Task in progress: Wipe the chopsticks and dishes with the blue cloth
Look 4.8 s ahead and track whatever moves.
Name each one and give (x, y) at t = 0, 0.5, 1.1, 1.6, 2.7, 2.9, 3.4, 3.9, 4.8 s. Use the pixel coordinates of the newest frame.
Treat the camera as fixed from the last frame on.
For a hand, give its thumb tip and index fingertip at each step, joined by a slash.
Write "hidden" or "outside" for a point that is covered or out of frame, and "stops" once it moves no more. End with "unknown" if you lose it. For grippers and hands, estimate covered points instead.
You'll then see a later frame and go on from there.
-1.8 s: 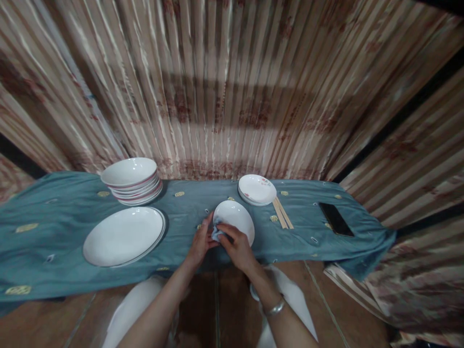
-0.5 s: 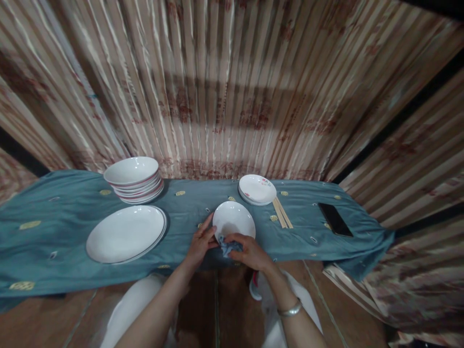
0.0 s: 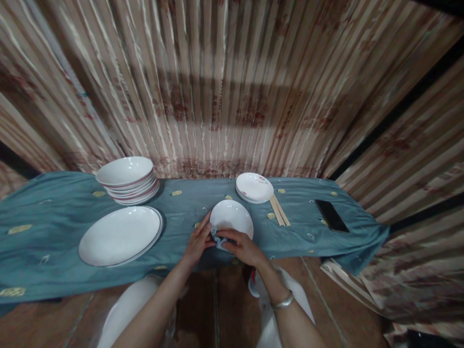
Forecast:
blue cloth: (218, 239) (217, 219) (217, 212) (232, 210) (229, 238) (221, 239) (217, 229) (225, 216) (238, 233)
right hand: (222, 243)/(214, 236) (220, 223)/(215, 210) (221, 221)/(219, 203) (235, 217)/(233, 201) (238, 250)/(228, 237) (232, 250)/(219, 236) (221, 234)/(214, 217) (229, 223)/(226, 208) (243, 237)/(237, 225)

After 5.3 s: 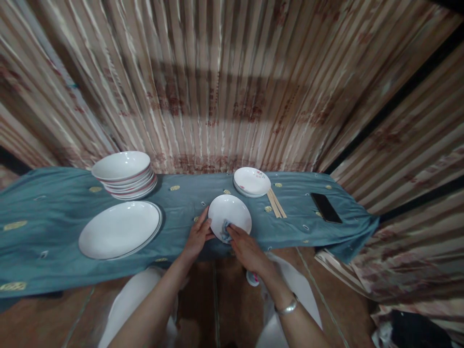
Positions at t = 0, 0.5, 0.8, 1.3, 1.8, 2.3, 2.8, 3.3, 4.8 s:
blue cloth: (226, 230) (210, 228) (207, 213) (218, 201) (237, 209) (246, 221) (240, 234) (219, 232) (235, 221)
right hand: (233, 241)/(224, 227) (217, 238)/(207, 223) (212, 225)/(204, 210) (222, 204)/(214, 195) (241, 211)/(238, 202) (247, 225)/(247, 216) (243, 241)/(242, 233) (222, 241)/(221, 226) (239, 223)/(235, 218)

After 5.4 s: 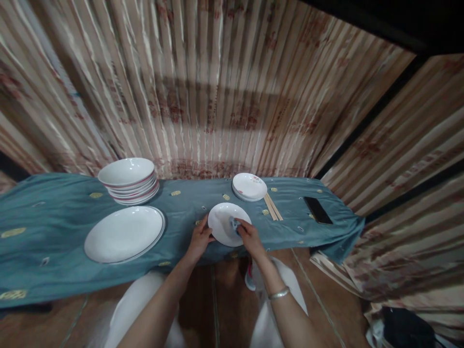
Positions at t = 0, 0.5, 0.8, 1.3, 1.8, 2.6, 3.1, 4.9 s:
small white dish: (229, 224) (229, 225) (229, 225) (225, 212) (221, 212) (214, 210) (223, 216) (223, 219)
blue cloth: (235, 224) (248, 223) (252, 221) (256, 213) (214, 199) (231, 204) (237, 208) (203, 224)
left hand: (214, 229)/(211, 215) (224, 243)/(224, 229) (229, 247)/(235, 247) (220, 216)/(219, 218) (209, 209)/(209, 211) (197, 207)/(200, 204) (207, 213)/(211, 213) (200, 217)/(207, 215)
right hand: (237, 227)/(231, 221) (250, 219)/(248, 216) (254, 218)/(253, 215) (260, 212)/(256, 206) (215, 205)/(212, 192) (233, 204)/(229, 199) (240, 208)/(237, 203) (210, 229)/(201, 222)

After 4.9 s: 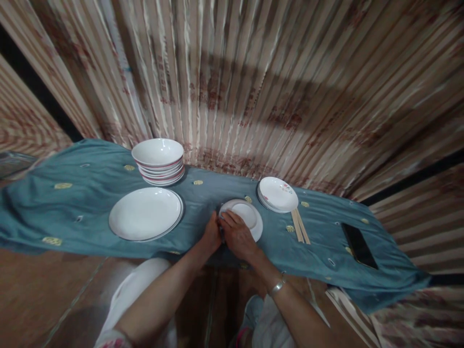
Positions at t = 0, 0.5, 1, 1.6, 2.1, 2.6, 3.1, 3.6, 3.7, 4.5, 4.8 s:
blue cloth: (220, 221) (219, 216) (235, 201) (252, 209) (254, 221) (253, 224) (248, 229) (241, 233) (238, 235) (231, 221) (225, 220)
right hand: (225, 229)/(218, 219) (222, 212)/(220, 211) (237, 201)/(236, 203) (254, 208)/(251, 204) (259, 219)/(258, 212) (255, 227)/(259, 219) (250, 232)/(257, 222) (243, 241)/(251, 226) (242, 244)/(248, 227) (232, 235)/(228, 220) (226, 231)/(221, 217)

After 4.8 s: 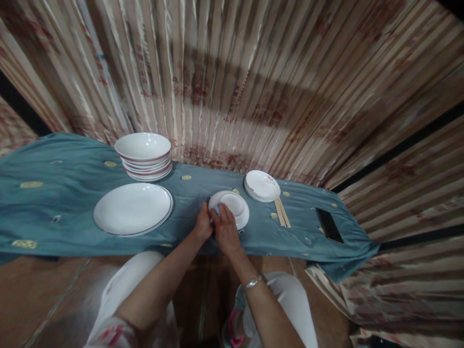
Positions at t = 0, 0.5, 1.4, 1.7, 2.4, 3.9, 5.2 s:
blue cloth: (215, 212) (210, 207) (209, 201) (213, 197) (230, 194) (243, 217) (225, 225)
right hand: (216, 222)/(211, 209) (211, 214)/(206, 209) (210, 202)/(209, 200) (215, 196)/(214, 195) (232, 194)/(232, 192) (244, 221)/(247, 213) (227, 241)/(225, 223)

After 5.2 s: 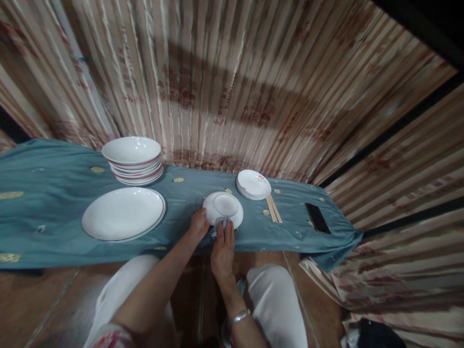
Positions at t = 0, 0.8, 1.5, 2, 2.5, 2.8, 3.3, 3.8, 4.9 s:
blue cloth: (219, 225) (211, 214) (210, 211) (223, 200) (231, 211) (231, 215) (223, 225) (215, 218) (213, 203)
right hand: (221, 240)/(219, 223) (211, 226)/(207, 213) (212, 204)/(212, 195) (227, 203)/(226, 194) (234, 211)/(234, 202) (234, 217)/(234, 207) (230, 228)/(229, 216) (219, 229)/(214, 215) (216, 201)/(216, 196)

